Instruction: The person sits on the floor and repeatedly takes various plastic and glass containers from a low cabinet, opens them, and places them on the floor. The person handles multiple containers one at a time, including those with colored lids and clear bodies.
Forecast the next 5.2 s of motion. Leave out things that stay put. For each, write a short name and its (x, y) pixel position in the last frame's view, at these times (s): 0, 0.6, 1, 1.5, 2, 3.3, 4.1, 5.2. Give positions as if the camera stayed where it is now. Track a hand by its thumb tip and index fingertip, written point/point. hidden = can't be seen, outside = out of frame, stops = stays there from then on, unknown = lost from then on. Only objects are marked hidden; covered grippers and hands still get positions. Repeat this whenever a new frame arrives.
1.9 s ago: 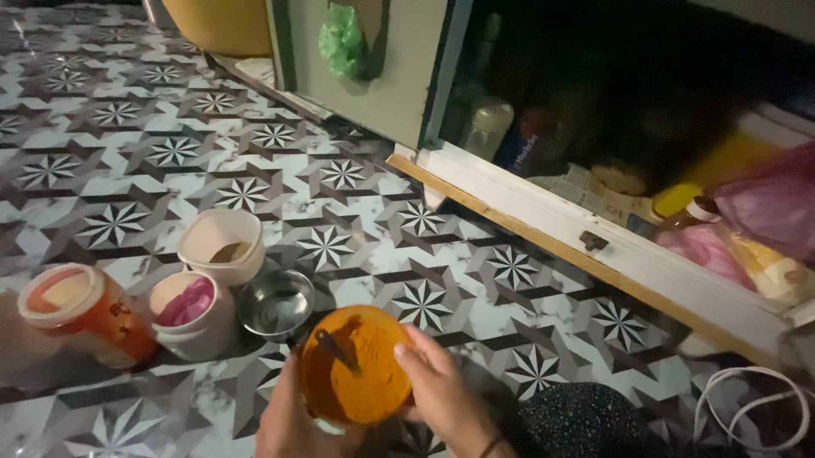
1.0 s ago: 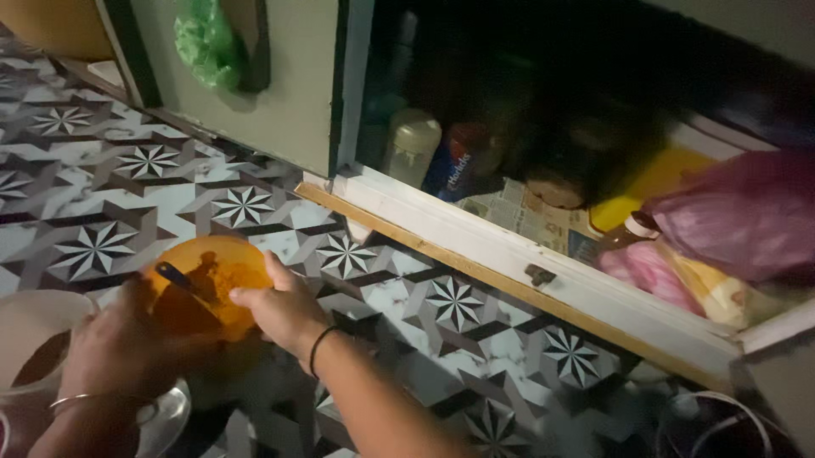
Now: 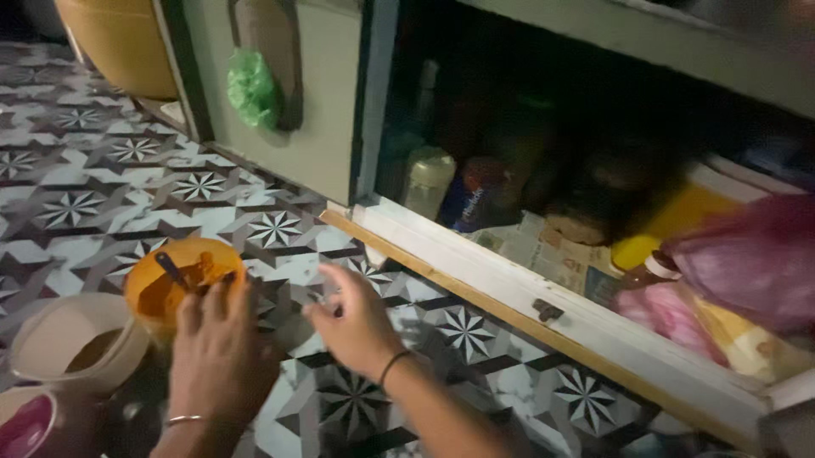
blue Horlicks jar: (471, 201) (471, 201) (471, 201) (469, 201) (466, 201) outside outside outside
brown jar lid: (483, 170) (483, 170) (483, 170) (483, 170) (484, 156) outside outside outside
left hand: (267, 343)/(249, 288) (467, 286)/(466, 235) (506, 231)/(477, 216) (488, 218)/(454, 179) (495, 218)/(456, 178) outside/(296, 445) outside/(322, 452) outside
right hand: (303, 310)/(316, 265) (511, 260)/(515, 228) (523, 233)/(526, 213) (475, 178)/(499, 133) (474, 172)/(500, 136) outside/(349, 427) outside/(341, 452) outside

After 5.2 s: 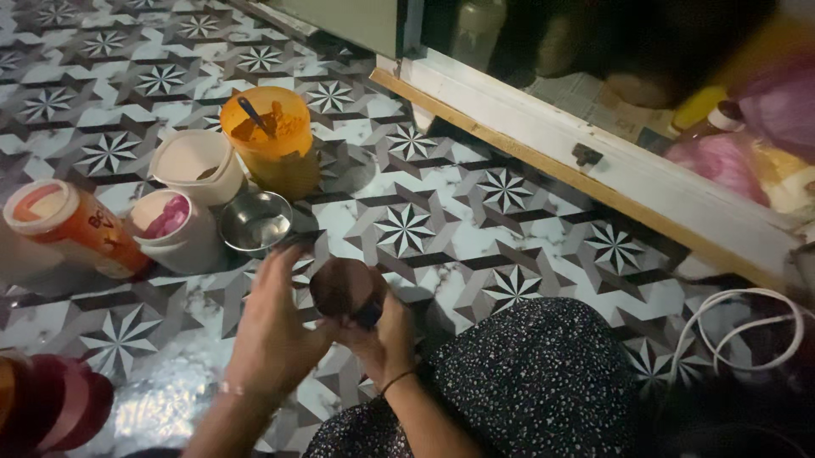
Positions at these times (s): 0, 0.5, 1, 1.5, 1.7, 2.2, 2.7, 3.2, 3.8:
blue Horlicks jar: (365, 312) (371, 317) (372, 317) (374, 310) (361, 303) (338, 308) (314, 313) stops
brown jar lid: (341, 286) (362, 294) (367, 292) (349, 290) (335, 279) (228, 259) (87, 356) (94, 401) (120, 407)
left hand: (330, 320)/(307, 256) (373, 332)/(375, 251) (371, 315)/(381, 275) (355, 314)/(361, 255) (346, 295)/(350, 252) (205, 241)/(219, 233) (71, 334)/(76, 328) (78, 385)/(105, 369) (106, 404)/(107, 364)
right hand: (322, 320)/(354, 275) (329, 326)/(356, 275) (330, 325)/(354, 275) (326, 323)/(365, 264) (331, 331)/(372, 251) (262, 279)/(254, 230) (123, 370)/(119, 342) (115, 408)/(110, 420) (129, 431)/(139, 399)

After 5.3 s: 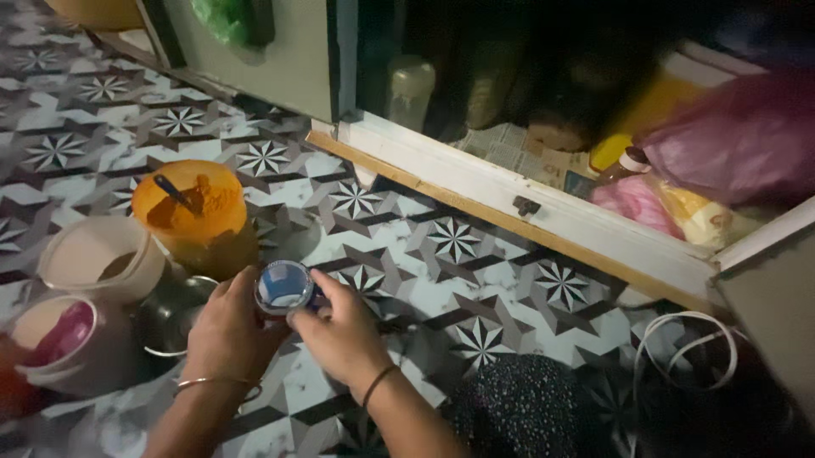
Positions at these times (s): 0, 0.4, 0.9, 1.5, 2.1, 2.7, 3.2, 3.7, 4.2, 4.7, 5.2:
blue Horlicks jar: (287, 293) (273, 251) (280, 213) (283, 207) (279, 200) stops
translucent cream jar: (409, 95) (409, 95) (409, 95) (409, 95) (409, 95) (399, 88) (398, 85) (440, 75) (432, 138) (316, 324) (288, 380)
round cream lid: (411, 71) (411, 71) (411, 71) (411, 71) (411, 71) (400, 64) (401, 63) (443, 59) (434, 116) (303, 303) (269, 363)
left hand: (289, 322)/(260, 272) (272, 269)/(245, 240) (287, 236)/(261, 199) (313, 233)/(281, 180) (396, 184)/(388, 142) (409, 106)/(375, 81) (402, 109)/(372, 83) (436, 99)/(417, 55) (419, 179)/(396, 107) (310, 357)/(264, 288) (291, 411)/(232, 347)
right hand: (296, 315)/(311, 275) (283, 270)/(296, 236) (296, 234)/(305, 195) (329, 225)/(345, 172) (446, 171)/(460, 124) (410, 96)/(440, 65) (394, 87)/(434, 54) (432, 81)/(470, 40) (425, 147)/(477, 84) (312, 353)/(341, 271) (296, 418)/(304, 324)

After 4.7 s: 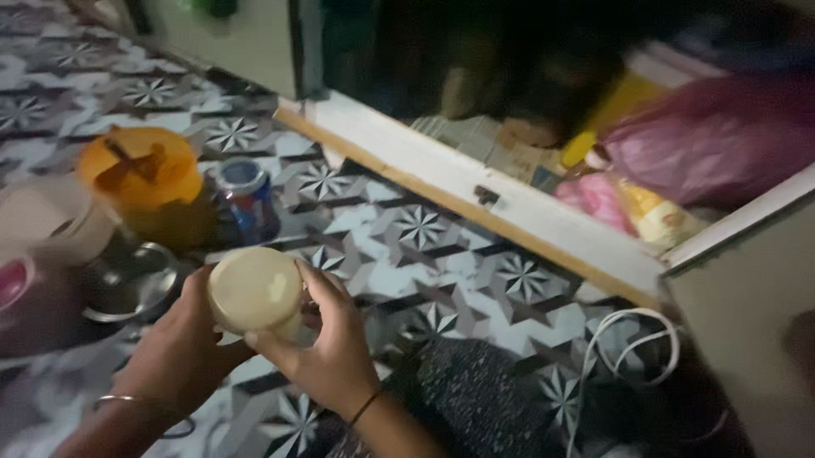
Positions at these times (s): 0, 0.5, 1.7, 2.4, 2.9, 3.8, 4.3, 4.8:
translucent cream jar: (270, 309) (239, 366) (250, 371) (262, 382) (259, 375) (260, 367) (262, 374) (263, 375)
round cream lid: (255, 289) (217, 351) (238, 353) (253, 368) (251, 360) (252, 352) (255, 359) (259, 362)
left hand: (265, 341)/(223, 274) (246, 393)/(190, 330) (252, 402)/(257, 302) (247, 402)/(313, 326) (257, 390)/(276, 321) (248, 398)/(266, 318) (242, 402)/(290, 328) (249, 405)/(299, 320)
right hand: (258, 336)/(295, 259) (248, 399)/(260, 309) (223, 389)/(260, 318) (225, 407)/(261, 324) (214, 402)/(251, 322) (221, 409)/(262, 318) (223, 413)/(259, 321) (225, 405)/(254, 327)

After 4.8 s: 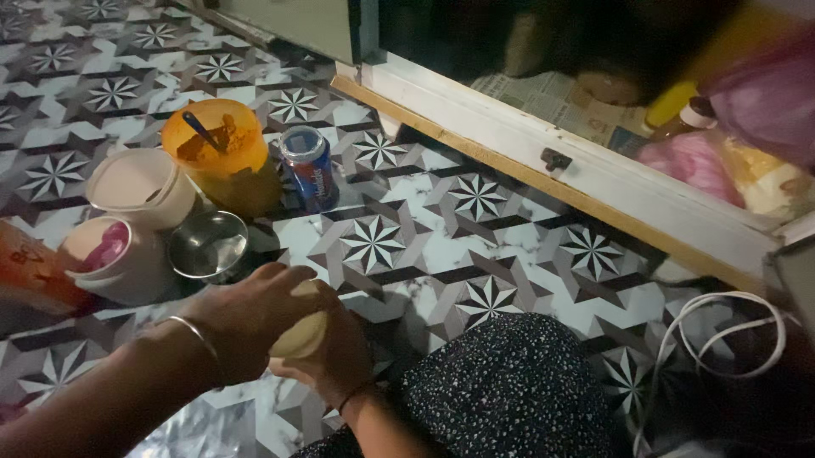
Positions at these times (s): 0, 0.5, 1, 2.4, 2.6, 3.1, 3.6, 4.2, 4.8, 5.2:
translucent cream jar: (303, 338) (300, 338) (301, 336) (248, 338) (234, 353) (234, 353) (234, 353) (234, 353) (234, 353) (266, 314)
round cream lid: (295, 323) (292, 323) (293, 321) (181, 304) (124, 324) outside outside (16, 453) outside outside
left hand: (289, 365)/(337, 287) (274, 363)/(334, 292) (305, 367)/(330, 279) (190, 307)/(199, 289) (76, 301)/(163, 310) outside/(5, 373) outside outside (203, 358)/(201, 333) (269, 349)/(262, 302)
right hand: (268, 363)/(294, 291) (263, 364)/(296, 287) (258, 358)/(295, 289) (237, 352)/(266, 269) (182, 346)/(193, 284) (25, 449)/(21, 408) outside/(9, 443) outside/(33, 457) (251, 315)/(254, 282) (316, 294)/(314, 283)

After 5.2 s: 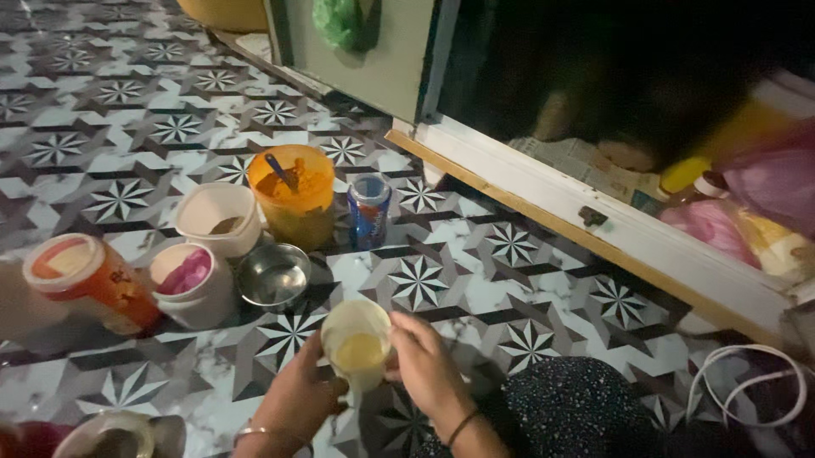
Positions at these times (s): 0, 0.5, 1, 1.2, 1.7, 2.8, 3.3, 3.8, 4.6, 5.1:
translucent cream jar: (358, 343) (343, 248) (337, 230) (334, 231) (340, 226) hidden hidden hidden hidden hidden
tall clear jar with green lid: (559, 104) (559, 104) (559, 104) (559, 104) (559, 104) (559, 104) (559, 104) (520, 80) (528, 86) (570, 128)
left hand: (350, 378)/(339, 332) (339, 283)/(319, 255) (346, 266)/(320, 237) (347, 267)/(308, 233) (425, 270)/(392, 213) (546, 168)/(523, 144) (543, 138)/(517, 106) (508, 135)/(489, 105) (531, 147)/(498, 119) (550, 167)/(530, 115)
right hand: (396, 327)/(387, 316) (365, 255)/(357, 236) (357, 257)/(352, 229) (360, 264)/(356, 238) (460, 240)/(460, 213) (565, 203)/(582, 168) (551, 114)/(571, 84) (536, 87)/(537, 46) (513, 105)/(561, 45) (576, 152)/(647, 60)

